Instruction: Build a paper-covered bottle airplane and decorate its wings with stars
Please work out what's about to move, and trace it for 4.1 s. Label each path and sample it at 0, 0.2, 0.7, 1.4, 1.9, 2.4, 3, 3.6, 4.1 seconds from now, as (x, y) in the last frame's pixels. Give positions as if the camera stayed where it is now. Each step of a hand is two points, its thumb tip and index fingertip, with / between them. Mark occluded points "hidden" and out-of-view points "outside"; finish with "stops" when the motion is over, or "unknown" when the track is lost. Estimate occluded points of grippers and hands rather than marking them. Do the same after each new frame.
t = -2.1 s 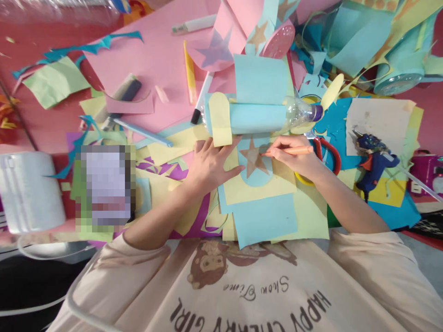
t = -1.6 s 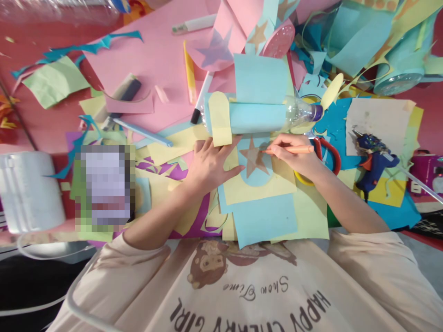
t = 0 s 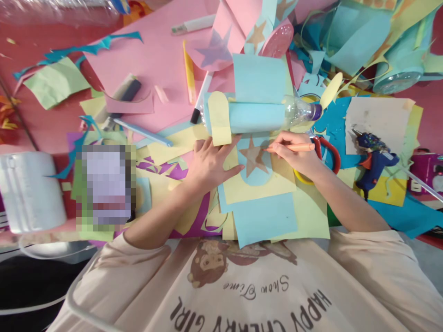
right hand: (270, 145)/(275, 154) (270, 147)/(275, 156) (271, 143)/(277, 153) (268, 145)/(272, 152) (269, 149)/(274, 158) (272, 146)/(277, 156) (277, 139)/(280, 152) stops

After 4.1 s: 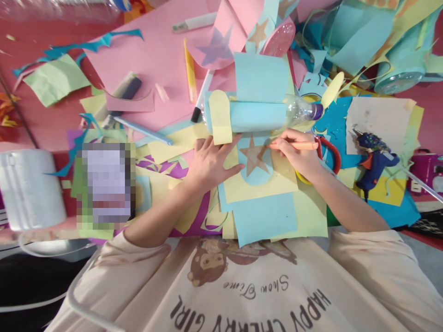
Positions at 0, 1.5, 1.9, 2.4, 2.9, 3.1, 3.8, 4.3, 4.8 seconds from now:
paper-covered bottle airplane: (258, 115) (258, 115) (258, 113) (258, 104) (258, 115) stops
orange marker: (297, 146) (299, 150) (327, 111) (321, 110) (331, 169) (298, 182) (290, 169) stops
pale yellow paper sheet: (267, 187) (267, 187) (267, 187) (267, 187) (267, 187) (267, 187) (251, 196) (241, 226) (245, 204)
left hand: (239, 162)/(239, 136) (240, 162)/(239, 136) (239, 162)/(239, 135) (229, 148)/(234, 143) (198, 147)/(204, 142) (229, 187)/(231, 177) (222, 210)/(225, 215) (200, 173)/(198, 181) (223, 166)/(224, 170)
right hand: (275, 140)/(278, 152) (279, 143)/(274, 148) (298, 126)/(303, 100) (298, 122)/(302, 94) (310, 161)/(312, 152) (297, 178)/(286, 171) (277, 212)/(272, 191) (292, 212)/(291, 219) (263, 178)/(251, 159)

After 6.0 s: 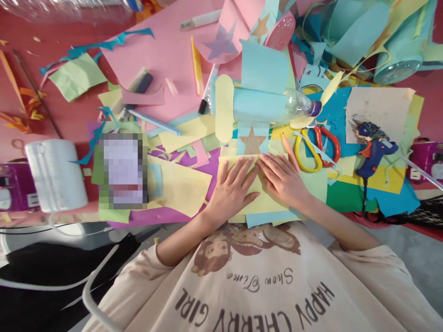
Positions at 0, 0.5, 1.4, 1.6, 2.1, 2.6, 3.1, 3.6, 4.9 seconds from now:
pale yellow paper sheet: (256, 185) (256, 185) (257, 185) (257, 185) (256, 186) (256, 185) (254, 185) (255, 185) (247, 172)
red and yellow scissors: (313, 143) (313, 143) (313, 143) (313, 143) (313, 143) (313, 143) (313, 143) (313, 143) (334, 143)
left hand: (258, 191)/(259, 166) (258, 190)/(258, 167) (257, 190)/(259, 168) (257, 190)/(260, 167) (257, 189)/(257, 167) (249, 189)/(248, 167) (236, 187)/(234, 166) (236, 186)/(233, 167) (213, 167)/(215, 159)
right hand: (267, 176)/(255, 161) (266, 177)/(255, 161) (265, 178)/(254, 164) (265, 178)/(253, 164) (264, 177)/(256, 170) (275, 174)/(267, 171) (283, 176)/(281, 174) (282, 177)/(283, 178) (345, 139)/(348, 139)

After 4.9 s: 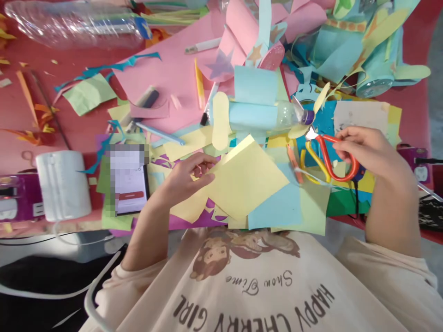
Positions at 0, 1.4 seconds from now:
paper-covered bottle airplane: (255, 115) (260, 129)
red and yellow scissors: (324, 150) (318, 159)
left hand: (214, 174)/(216, 167) (234, 139)/(229, 96)
right hand: (334, 146)/(337, 146) (320, 179)/(325, 157)

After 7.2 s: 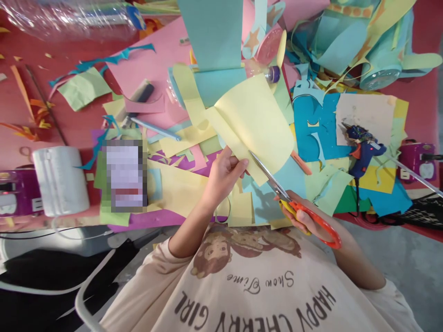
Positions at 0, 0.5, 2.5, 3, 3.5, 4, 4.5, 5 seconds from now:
pale yellow paper sheet: (252, 128) (251, 128) (267, 161) (269, 174) (268, 174) (264, 174) (249, 170) (249, 171)
red and yellow scissors: (287, 199) (285, 198) (299, 199) (297, 195) (295, 191) (294, 189) (326, 153) (322, 154)
left hand: (247, 161)/(245, 154) (247, 161)/(246, 148) (238, 168)/(244, 145) (241, 177)/(251, 154) (244, 179)/(254, 155) (239, 174)/(248, 151) (224, 174)/(225, 151) (211, 165)/(211, 145)
right hand: (292, 210)/(274, 204) (289, 212)/(274, 203) (306, 217)/(298, 216) unknown

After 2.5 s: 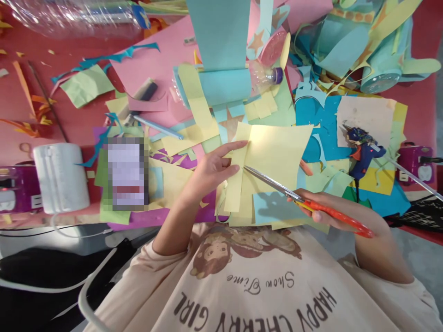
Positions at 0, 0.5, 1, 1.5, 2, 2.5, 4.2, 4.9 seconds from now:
paper-covered bottle airplane: (225, 87) (225, 87) (225, 87) (225, 87) (225, 87) (225, 87) (183, 34) (257, 121)
pale yellow paper sheet: (270, 160) (272, 174) (271, 174) (266, 174) (252, 170) stops
red and yellow scissors: (301, 199) (299, 195) (296, 191) (295, 189) (327, 154) (323, 155) stops
dark blue hot glue gun: (365, 148) (365, 148) (365, 148) (365, 148) (365, 148) (365, 148) (408, 152) (312, 137)
left hand: (241, 168)/(247, 144) (243, 176)/(254, 154) (247, 178)/(256, 155) (241, 173)/(250, 151) (226, 173)/(227, 151) (213, 164)/(214, 144) (179, 97)/(153, 46) (227, 136)/(219, 116)

